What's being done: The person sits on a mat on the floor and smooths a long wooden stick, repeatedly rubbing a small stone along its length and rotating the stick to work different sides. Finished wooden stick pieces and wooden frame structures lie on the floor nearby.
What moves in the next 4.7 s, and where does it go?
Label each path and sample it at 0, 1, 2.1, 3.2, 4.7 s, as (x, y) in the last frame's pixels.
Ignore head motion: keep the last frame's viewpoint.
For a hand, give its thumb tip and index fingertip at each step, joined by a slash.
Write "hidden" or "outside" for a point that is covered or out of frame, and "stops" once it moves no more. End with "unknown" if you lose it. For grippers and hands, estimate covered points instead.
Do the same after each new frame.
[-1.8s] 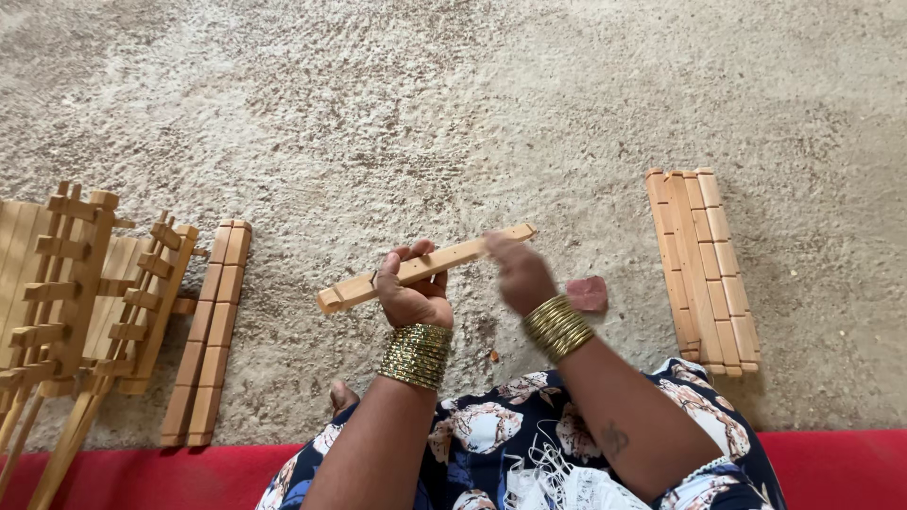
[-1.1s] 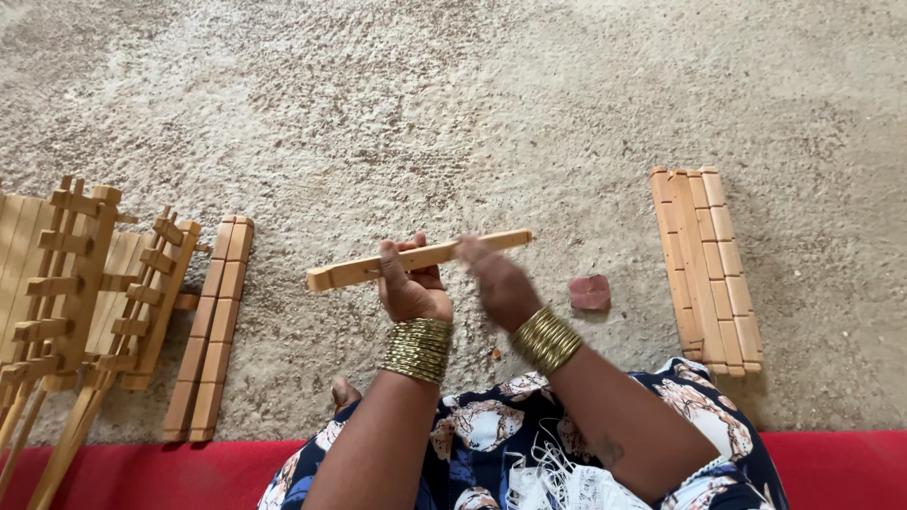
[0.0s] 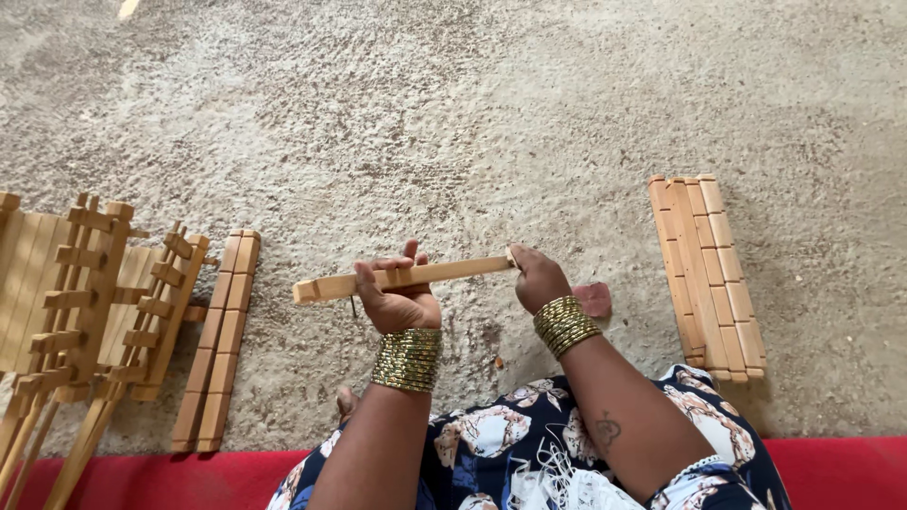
long light wooden stick with nails: (408, 276) (392, 285) (392, 287) (329, 290) (358, 270)
small pale sanding piece: (512, 258) (491, 257) (499, 262) (446, 274) (507, 239)
left hand: (354, 260)/(381, 269) (388, 259)/(399, 264) (392, 262)/(393, 263) (414, 264)/(397, 258) (384, 247)/(387, 248)
right hand: (521, 257)/(508, 244) (493, 252)/(480, 248) (510, 258)/(499, 244) (466, 288)/(451, 268) (526, 256)/(511, 230)

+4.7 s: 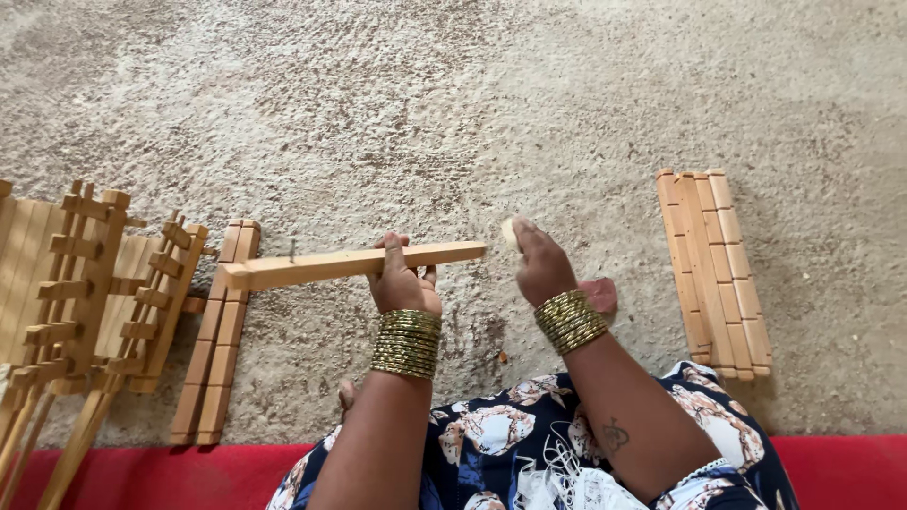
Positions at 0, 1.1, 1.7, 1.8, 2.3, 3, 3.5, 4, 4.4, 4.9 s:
long light wooden stick with nails: (360, 262) (395, 274) (398, 263) (423, 266) (394, 267) (405, 270) (390, 273) (387, 278) (402, 278) (404, 275)
small pale sanding piece: (510, 232) (504, 246) (494, 253) (468, 266) (489, 246) (459, 261) (508, 241) (492, 243) (445, 265) (458, 261)
left hand: (386, 239)/(389, 241) (412, 255)/(430, 249) (420, 244)/(414, 226) (438, 249)/(434, 228) (416, 242)/(408, 227) (412, 249)/(420, 234) (385, 251)/(401, 238) (384, 256)/(403, 245) (392, 255)/(411, 242) (412, 251)/(418, 241)
right hand: (530, 250)/(515, 223) (510, 255)/(497, 236) (505, 251)/(491, 248) (475, 270)/(464, 261) (507, 258)/(485, 248) (468, 270)/(453, 262) (523, 248)/(500, 237) (510, 252)/(485, 245) (459, 280)/(441, 271) (479, 265)/(460, 257)

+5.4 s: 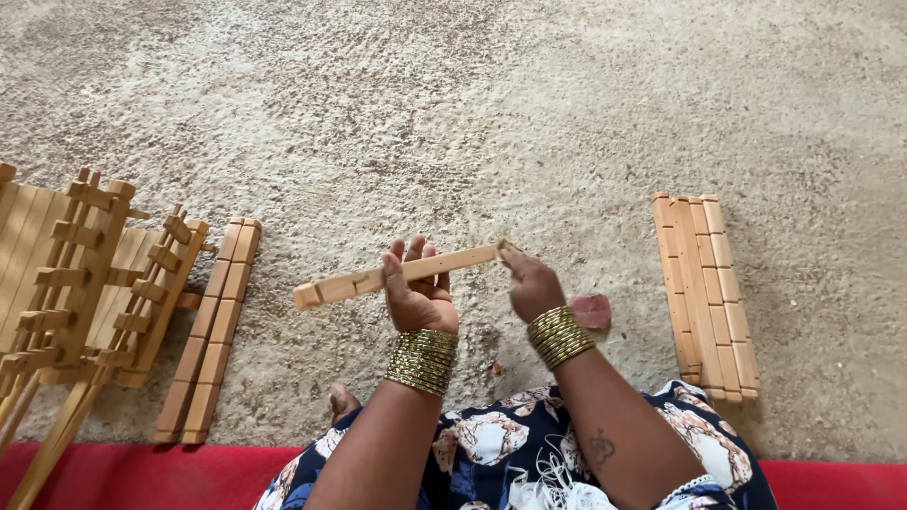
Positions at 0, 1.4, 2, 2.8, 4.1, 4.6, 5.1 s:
long light wooden stick with nails: (401, 273) (315, 263) (374, 247) (387, 257) (439, 258) (513, 301) (505, 299)
small pale sanding piece: (505, 251) (468, 287) (493, 319) (497, 332) (455, 322) (533, 257) (514, 254)
left hand: (383, 255)/(396, 246) (371, 248)/(395, 266) (411, 253)/(429, 258) (403, 271)/(434, 271) (426, 268)/(459, 274) (496, 305)/(515, 337) (493, 300)/(508, 334)
right hand: (514, 262)/(495, 250) (465, 309)/(465, 279) (499, 311)/(481, 314) (502, 323)/(483, 320) (474, 333)/(458, 326) (538, 263)/(532, 256) (530, 260)/(512, 245)

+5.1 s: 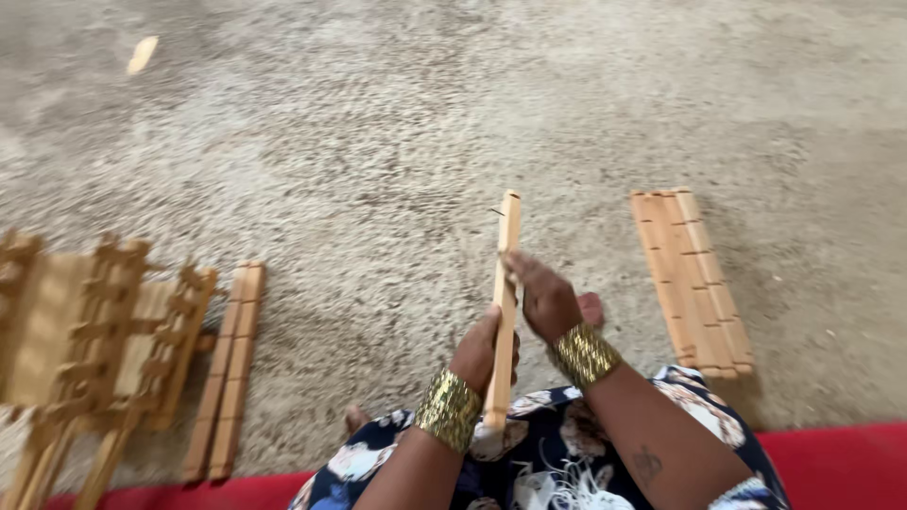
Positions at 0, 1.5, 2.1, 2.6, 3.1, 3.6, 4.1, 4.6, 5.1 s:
long light wooden stick with nails: (505, 307) (452, 302) (504, 321) (500, 317) (498, 327) (514, 338) (457, 306) (516, 325) (436, 287)
small pale sanding piece: (507, 264) (454, 289) (525, 233) (494, 259) (510, 241) (527, 232) (457, 288) (522, 248) (447, 311)
left hand: (493, 311)/(512, 341) (458, 322)/(462, 293) (499, 356)/(510, 315) (504, 336)/(506, 319) (503, 355)/(500, 324) (521, 365)/(520, 341) (473, 304)/(470, 297) (522, 321)/(524, 323) (421, 287)/(446, 289)
right hand: (523, 267)/(505, 256) (474, 300)/(451, 300) (550, 251)/(517, 239) (493, 275)/(484, 265) (521, 248)/(499, 245) (534, 243)/(514, 237) (474, 294)/(459, 295) (526, 262)/(516, 243) (469, 335)/(442, 317)

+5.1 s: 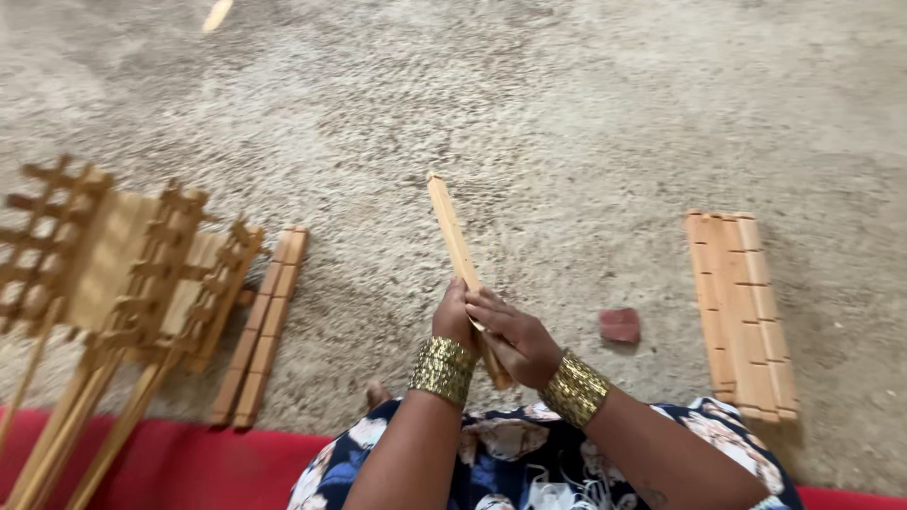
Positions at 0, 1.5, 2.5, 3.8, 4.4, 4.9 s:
long light wooden stick with nails: (468, 279) (527, 309) (504, 291) (467, 274) (502, 291) (540, 323)
small pale sanding piece: (476, 305) (528, 268) (504, 287) (481, 303) (506, 288) (554, 256)
left hand: (452, 276)/(477, 282) (510, 297)/(535, 319) (486, 286)/(513, 292) (448, 273)/(475, 278) (486, 280)/(513, 293) (537, 310)/(545, 324)
right hand: (494, 332)/(471, 309) (544, 280)/(522, 275) (515, 290)/(495, 298) (500, 313)/(475, 310) (526, 300)/(500, 290) (574, 265)/(549, 254)

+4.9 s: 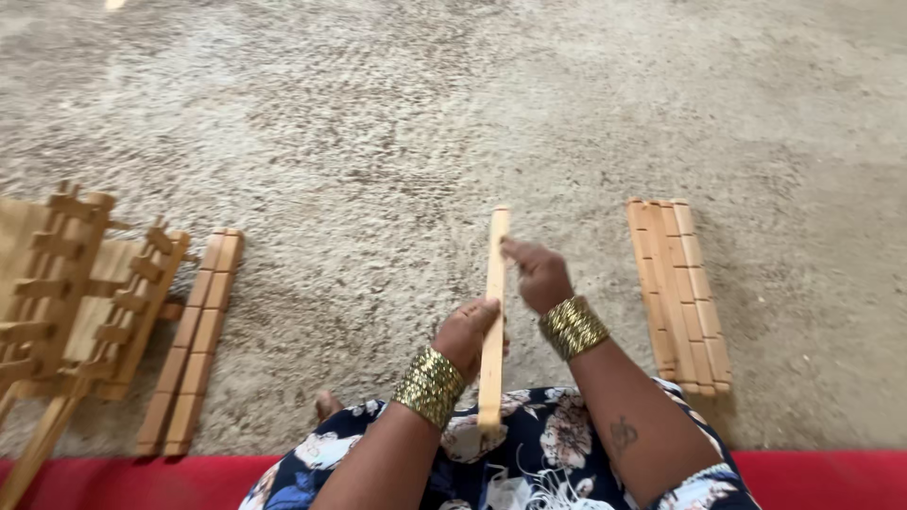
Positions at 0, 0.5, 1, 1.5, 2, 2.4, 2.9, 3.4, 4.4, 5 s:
long light wooden stick with nails: (495, 316) (423, 276) (487, 311) (464, 298) (493, 329) (461, 318) (452, 281) (407, 287) (420, 298) (413, 301)
small pale sanding piece: (506, 248) (436, 308) (494, 258) (469, 264) (520, 239) (462, 272) (489, 273) (518, 252) (445, 279) (461, 280)
left hand: (492, 303)/(500, 316) (402, 265)/(432, 272) (480, 295)/(481, 302) (456, 285)/(464, 296) (507, 336)/(501, 331) (473, 325)/(471, 302) (482, 289)/(477, 269) (401, 273)/(416, 269) (415, 277)/(423, 276) (408, 286)/(406, 276)
right hand: (526, 256)/(501, 246) (461, 317)/(436, 313) (510, 265)/(490, 248) (486, 271)/(467, 262) (530, 248)/(510, 236) (465, 294)/(449, 280) (475, 280)/(481, 262) (518, 245)/(516, 231) (470, 290)/(446, 276) (470, 294)/(455, 270)

